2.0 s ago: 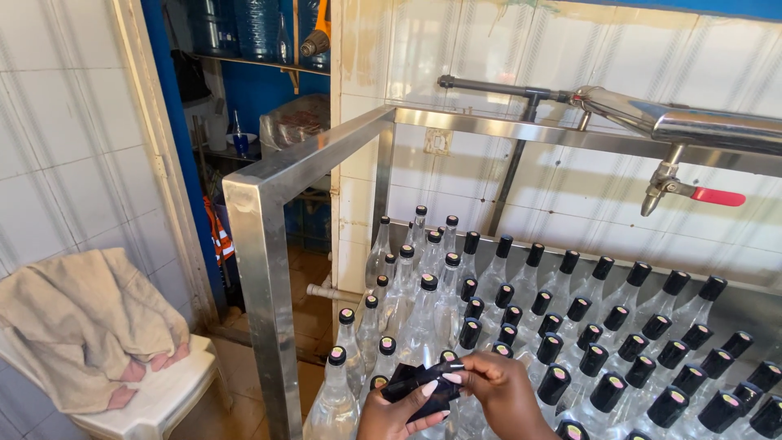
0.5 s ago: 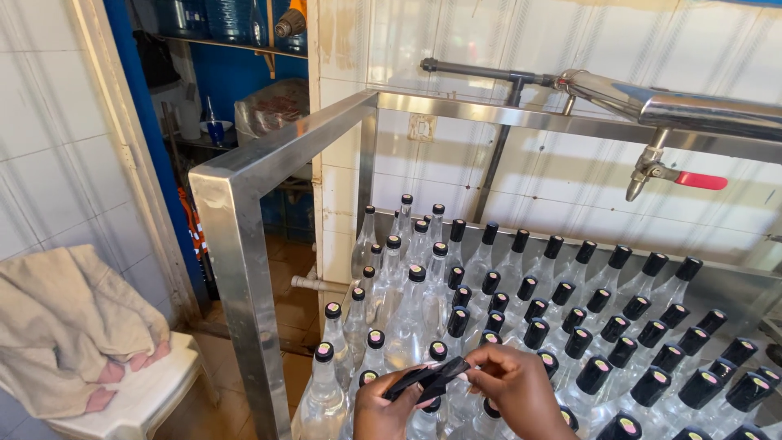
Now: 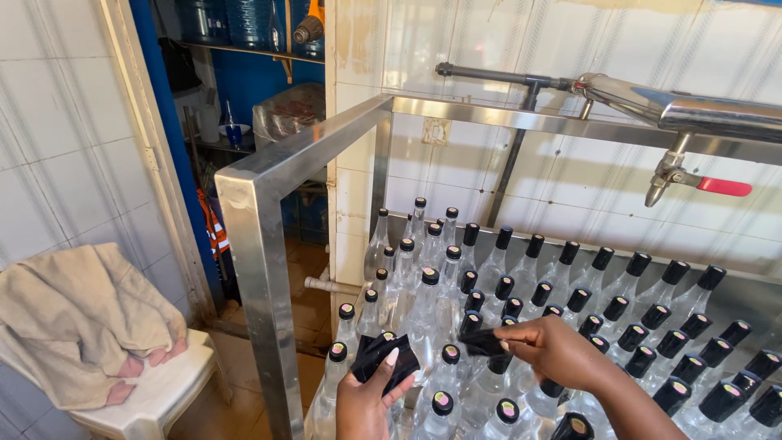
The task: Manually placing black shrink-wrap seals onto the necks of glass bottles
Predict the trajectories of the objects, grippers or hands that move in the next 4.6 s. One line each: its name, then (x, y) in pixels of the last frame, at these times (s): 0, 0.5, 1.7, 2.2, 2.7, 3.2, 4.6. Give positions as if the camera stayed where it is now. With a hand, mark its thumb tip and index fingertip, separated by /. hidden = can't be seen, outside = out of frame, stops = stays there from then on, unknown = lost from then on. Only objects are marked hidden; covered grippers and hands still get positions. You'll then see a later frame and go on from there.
bunch of black shrink seals: (384, 359) (383, 359) (391, 377) (410, 398) (416, 403) (436, 406) (407, 404)
black shrink seal: (480, 342) (465, 347) hidden (450, 362) stops
black shrink seal: hidden hidden hidden (435, 417) (457, 409) (483, 417) (508, 401)
left hand: (391, 355)/(388, 343) (386, 356)/(389, 345) (399, 373)/(401, 368) (428, 411)/(430, 400) (432, 410)/(436, 401) (456, 410)/(454, 401) (411, 400)/(418, 390)
right hand: (512, 345)/(493, 337) (485, 344)/(475, 334) (449, 365)/(443, 350) (453, 404)/(448, 398) (467, 410)/(471, 419) (502, 434)/(479, 405) (500, 419)/(473, 374)

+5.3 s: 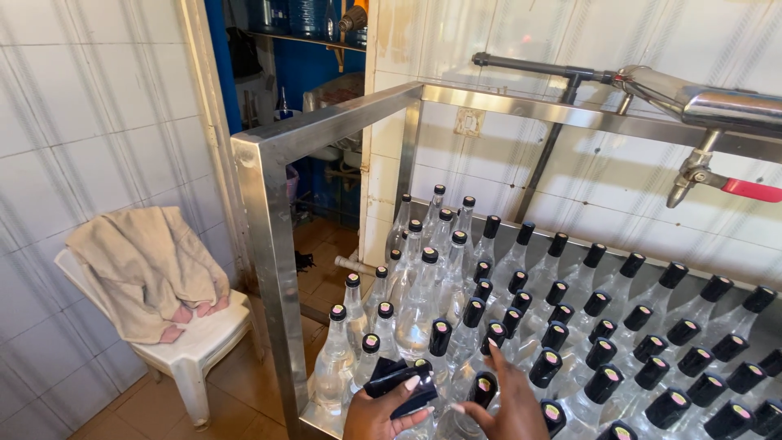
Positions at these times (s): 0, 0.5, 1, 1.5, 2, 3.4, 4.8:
bunch of black shrink seals: (401, 383) (404, 391) (383, 387) (368, 358) (358, 358) (349, 360) (324, 351)
black shrink seal: hidden (439, 394) (417, 393) (473, 377) (427, 367) hidden (411, 384)
black shrink seal: hidden hidden hidden hidden hidden (383, 360) (380, 339)
left hand: (411, 379)/(407, 374) (428, 398)/(428, 390) (400, 397)/(407, 384) (366, 352)/(374, 351) (354, 354)/(361, 351) (366, 365)/(372, 358) (329, 349)/(327, 346)
right hand: (455, 407)/(495, 341) (455, 397)/(452, 388) (418, 410)/(417, 396) (494, 395)/(491, 379) (437, 354)/(436, 349) (396, 357)/(383, 345) (386, 334)/(383, 332)

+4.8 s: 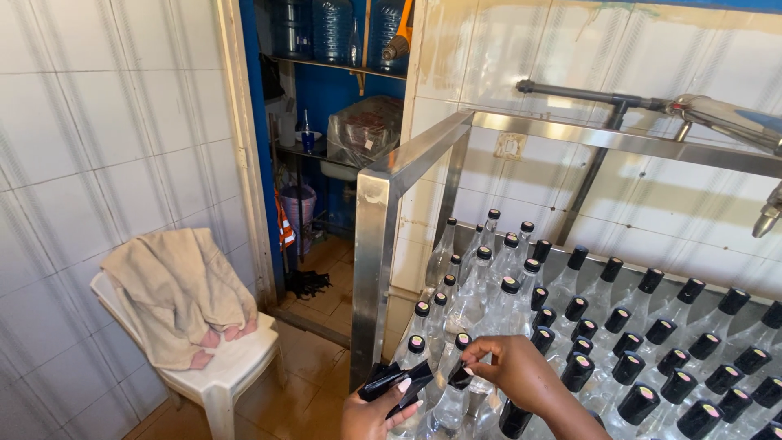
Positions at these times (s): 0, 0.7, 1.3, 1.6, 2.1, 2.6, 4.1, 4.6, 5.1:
bunch of black shrink seals: (396, 384) (398, 384) (401, 381) (406, 383) (404, 380) (404, 380) (409, 392) stops
black shrink seal: (462, 373) (462, 368) (463, 376) (456, 385) (461, 377) (460, 374) (455, 393) stops
black shrink seal: hidden hidden hidden hidden hidden hidden hidden (431, 374) (446, 392)
left hand: (404, 383)/(397, 378) (404, 382)/(398, 380) (407, 381)/(401, 379) (412, 382)/(407, 377) (409, 378)/(405, 374) (411, 379)/(406, 374) (426, 389)/(428, 384) (420, 387)/(419, 383) (425, 395)/(425, 389)
right hand: (468, 367)/(464, 365) (462, 390)/(445, 340) (470, 390)/(445, 360) (456, 402)/(449, 370) (451, 393)/(448, 359) (456, 386)/(446, 361) (439, 378)/(442, 373) (435, 381)/(431, 348) (459, 376)/(449, 377)

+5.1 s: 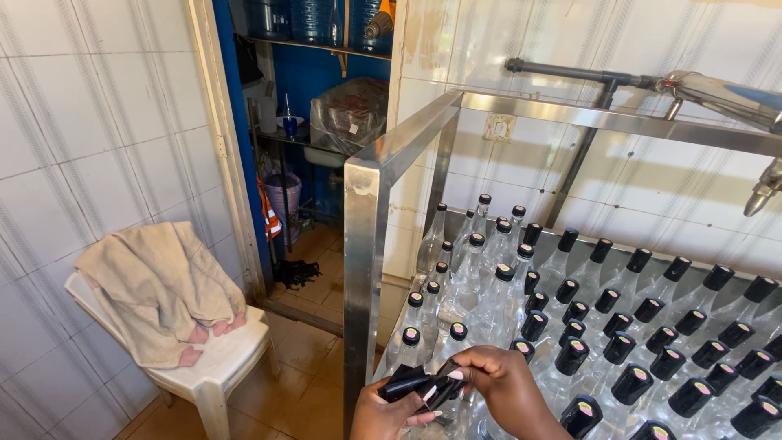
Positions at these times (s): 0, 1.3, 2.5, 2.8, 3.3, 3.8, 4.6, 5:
bunch of black shrink seals: (404, 385) (378, 386) (387, 389) (380, 378) (398, 380) stops
black shrink seal: (442, 384) (422, 334) (409, 346) stops
black shrink seal: hidden hidden hidden hidden (436, 376) (487, 334) (463, 327) (456, 331)
left hand: (422, 388)/(422, 381) (389, 394)/(404, 395) (391, 382)/(393, 382) (397, 371)/(400, 372) (416, 380)/(420, 374) (405, 366)/(417, 371) (403, 371)/(414, 369) (405, 375)/(415, 373)
right hand: (456, 368)/(446, 369) (445, 336)/(434, 331) (409, 359)/(405, 325) (406, 377)/(416, 369) (442, 377)/(455, 372) (507, 341)/(494, 329) (467, 338)/(448, 320) (455, 348)/(460, 325)

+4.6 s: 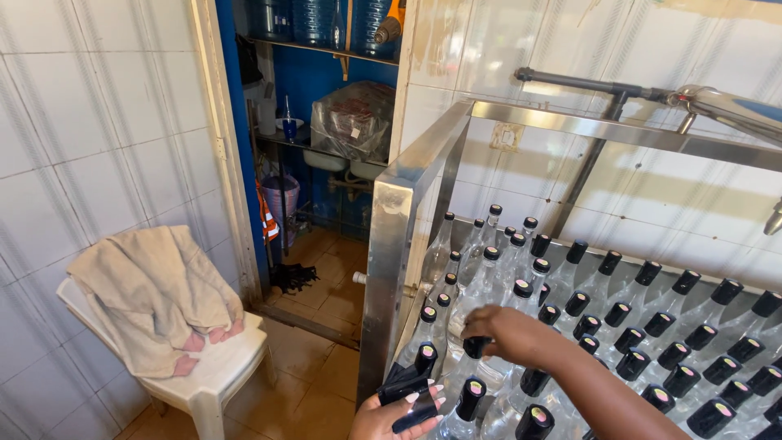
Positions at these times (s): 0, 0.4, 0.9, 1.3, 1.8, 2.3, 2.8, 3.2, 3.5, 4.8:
bunch of black shrink seals: (407, 397) (411, 402) (414, 421) (414, 426) (370, 417) (260, 357) (287, 307) (353, 286) (393, 262) (419, 280)
black shrink seal: (477, 345) (468, 347) (456, 352) (455, 355) (487, 365) stops
black shrink seal: hidden hidden hidden hidden hidden hidden (308, 319) (362, 305) (467, 378) (437, 336)
left hand: (417, 392)/(426, 389) (419, 396)/(428, 392) (422, 416)/(426, 406) (424, 422)/(416, 415) (382, 411)/(387, 399) (257, 352)/(285, 351) (299, 310)/(312, 312) (356, 292)/(369, 293) (394, 256)/(407, 269) (420, 275)/(428, 291)
right hand: (480, 356)/(460, 337) (466, 365)/(471, 341) (461, 367)/(454, 349) (463, 369)/(450, 354) (474, 362)/(474, 349) (283, 354)/(287, 346) (327, 331)/(334, 320) (366, 324)/(372, 318) (457, 413)/(469, 403) (443, 334)/(453, 353)

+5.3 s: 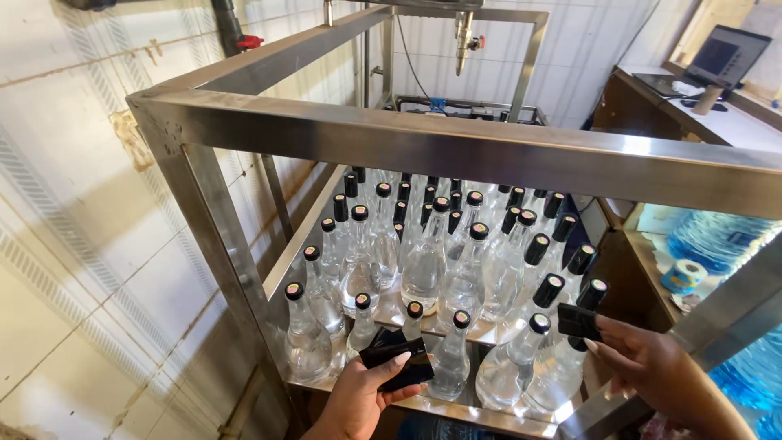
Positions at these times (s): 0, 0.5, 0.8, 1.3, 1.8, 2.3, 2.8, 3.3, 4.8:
bunch of black shrink seals: (397, 361) (408, 366) (411, 364) (403, 361) (408, 359) (410, 357) (412, 356) (414, 359) (381, 356)
black shrink seal: (579, 323) (571, 331) (561, 326) (542, 314) (542, 314) (538, 316) (534, 330) stops
black shrink seal: hidden hidden hidden hidden hidden hidden hidden (446, 360) (471, 311)
left hand: (404, 353)/(409, 345) (413, 359)/(420, 352) (416, 357)/(421, 353) (408, 355)/(413, 349) (415, 354)/(419, 349) (416, 352)/(422, 349) (420, 349)/(422, 345) (434, 364)/(432, 350) (385, 348)/(388, 343)
right hand: (594, 345)/(590, 323) (597, 343)/(588, 332) (587, 335)/(577, 323) (546, 297)/(543, 291) (535, 335)/(518, 289) (518, 337)/(537, 295) (513, 342)/(550, 323) (455, 360)/(458, 355) (485, 306)/(481, 302)

